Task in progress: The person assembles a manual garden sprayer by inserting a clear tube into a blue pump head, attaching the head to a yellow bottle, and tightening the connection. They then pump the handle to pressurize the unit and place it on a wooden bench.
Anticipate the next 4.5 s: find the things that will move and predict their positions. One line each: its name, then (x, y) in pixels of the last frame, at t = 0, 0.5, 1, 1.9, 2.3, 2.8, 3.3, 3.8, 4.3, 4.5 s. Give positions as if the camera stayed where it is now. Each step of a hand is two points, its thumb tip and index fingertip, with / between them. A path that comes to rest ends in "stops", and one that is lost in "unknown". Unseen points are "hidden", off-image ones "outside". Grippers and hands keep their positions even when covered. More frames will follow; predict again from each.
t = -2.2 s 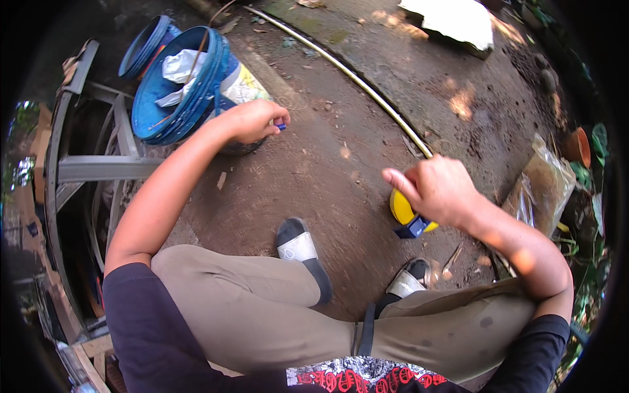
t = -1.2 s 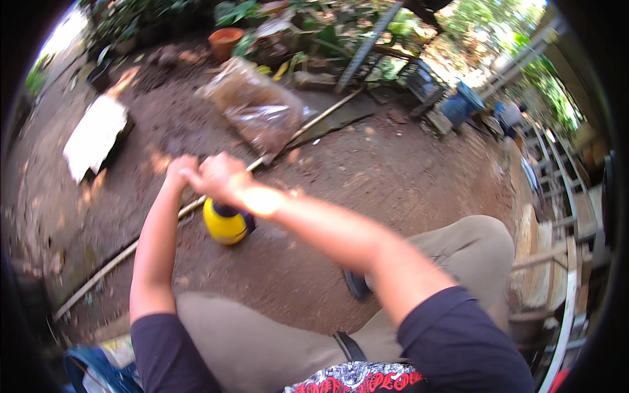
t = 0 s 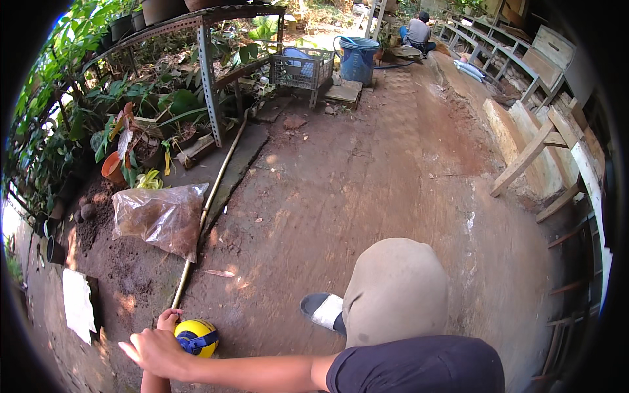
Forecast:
yellow garden sprayer with blue pump head: (196, 339) (195, 338) (198, 337) (192, 337) (185, 342) (184, 340) (189, 334) (182, 333) (164, 352) (179, 356)
left hand: (176, 315)/(180, 314) (176, 318)/(178, 315) (168, 319)/(172, 314) (177, 322)/(180, 320) (177, 326)/(180, 324) (180, 329)/(182, 326) (184, 336)/(186, 332) (190, 374)/(190, 370) (212, 388)/(212, 389) (215, 385)/(216, 387)
right hand: (126, 341)/(146, 347) (143, 337)/(157, 336) (143, 339)/(152, 336) (155, 345)/(165, 344) (136, 353)/(149, 349) (140, 354)/(154, 356) (151, 344)/(162, 343) (141, 342)/(151, 340) (100, 321)/(117, 325) (128, 332)/(140, 332)

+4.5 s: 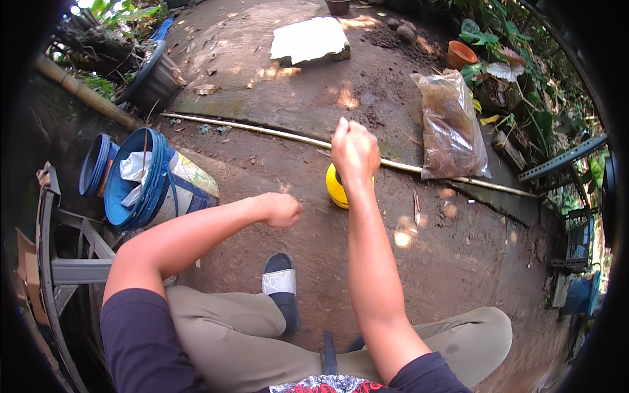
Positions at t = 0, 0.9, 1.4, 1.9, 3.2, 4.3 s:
yellow garden sprayer with blue pump head: (338, 186) (353, 178) (409, 197) (420, 202) (458, 257) (523, 260)
left hand: (296, 217)/(291, 216) (279, 189)/(275, 189) (258, 205)/(253, 204) (278, 196)/(275, 195) (289, 195)/(285, 195) (292, 186)/(288, 185)
right hand: (350, 119)/(351, 134) (379, 175)/(370, 185) (446, 183)/(435, 196) (461, 197)/(446, 203) (502, 228)/(489, 236) (556, 259)/(541, 257)

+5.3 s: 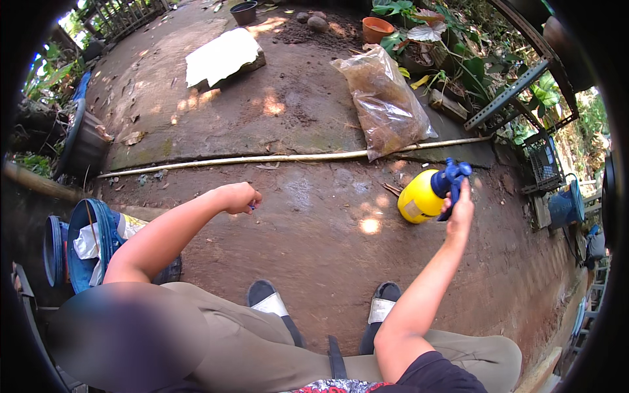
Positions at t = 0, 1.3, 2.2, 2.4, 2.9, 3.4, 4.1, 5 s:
yellow garden sprayer with blue pump head: (428, 194) (352, 208) stops
small blue nozzle cap: (254, 205) (335, 174) (330, 176) (331, 176) (330, 176) (339, 175) hidden hidden
left hand: (252, 216)/(253, 205) (329, 170)/(329, 168) (332, 183)/(337, 175) (340, 187)/(344, 177) (338, 187)/(336, 181) (342, 181)/(346, 174) (342, 193)/(336, 178) (337, 200)/(330, 187)
right hand: (474, 179)/(455, 193) (379, 181)/(377, 202) (375, 181)/(375, 200) (376, 182)/(372, 199) (376, 181)/(372, 199) (378, 180)/(377, 200) (372, 175)/(376, 194) (371, 176)/(378, 192)

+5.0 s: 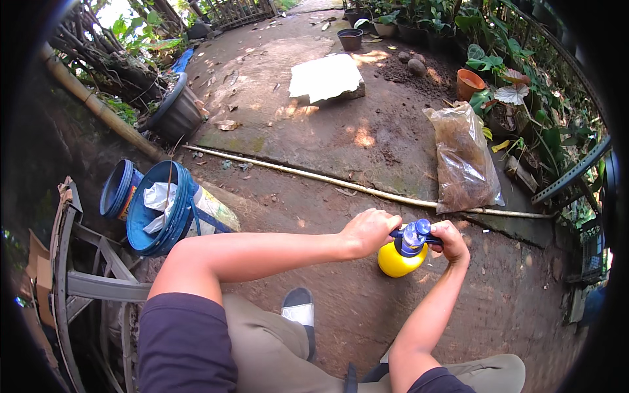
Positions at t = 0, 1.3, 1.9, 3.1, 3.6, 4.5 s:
yellow garden sprayer with blue pump head: (404, 253) (268, 236) (189, 298) (209, 323) (196, 323) (32, 204)
left hand: (395, 239)/(393, 226) (259, 277)/(260, 266) (202, 312)/(182, 316) (178, 344)/(199, 345) (166, 338)/(176, 341) unknown
right hand: (431, 227)/(433, 243) (234, 238)/(257, 239) (204, 297)/(206, 304) (250, 198)/(253, 201) (236, 217)/(241, 220) (260, 198)/(265, 202)

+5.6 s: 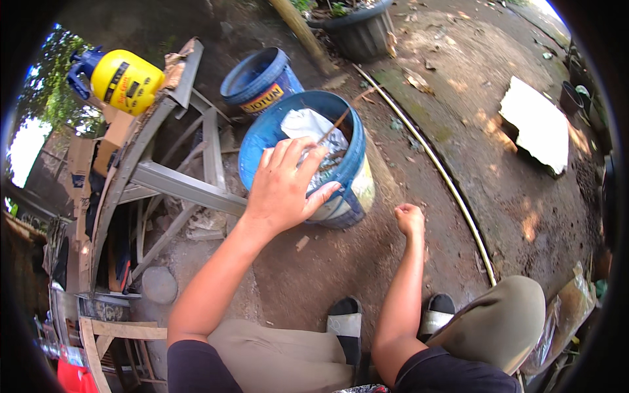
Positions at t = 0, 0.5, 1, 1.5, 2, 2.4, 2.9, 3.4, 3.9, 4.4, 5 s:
large blue and white paint bucket with rubbish: (313, 160) (311, 148) (307, 144) (301, 144) (296, 156) (283, 175) stops
tangled clump of brown fibre and string: hidden hidden hidden hidden hidden hidden hidden hidden (336, 118) (419, 147) (434, 157)
left hand: (334, 185)/(324, 151) (308, 162)/(285, 148) (269, 134)/(258, 122) (255, 133)/(246, 124) (250, 182)/(244, 163) (237, 234)/(235, 212) (390, 179)/(396, 143) (452, 176)/(451, 179) (461, 218)/(458, 231) (390, 176)/(395, 178) (447, 230)/(439, 176)
right hand: (400, 209)/(401, 209) (383, 209)/(390, 188) (406, 204)/(407, 202) (532, 154)/(533, 153) (574, 192)/(576, 191) (470, 174)/(479, 176) (472, 169)/(481, 194) (543, 184)/(534, 200) (423, 172)/(397, 184) (537, 164)/(529, 163) (576, 226)/(560, 233)

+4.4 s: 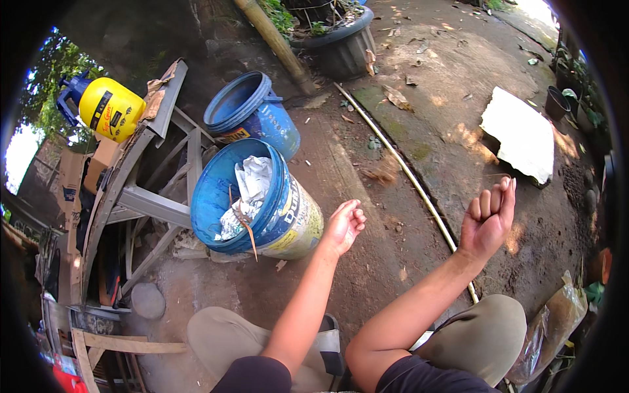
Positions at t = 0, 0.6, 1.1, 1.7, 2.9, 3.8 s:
tangled clump of brown fibre and string: (381, 175) (368, 198) (350, 238) (344, 250) (118, 117) (236, 187)
left hand: (358, 202)/(363, 204) (419, 251)/(408, 199) (401, 236)/(414, 252) (355, 255)/(346, 241) (122, 132)/(116, 127) (334, 265)/(338, 236)
right hand: (506, 183)/(496, 183) (525, 268)/(505, 274) (522, 200)/(510, 201) (455, 197)/(450, 207) (485, 181)/(478, 185) (453, 181)/(451, 190)

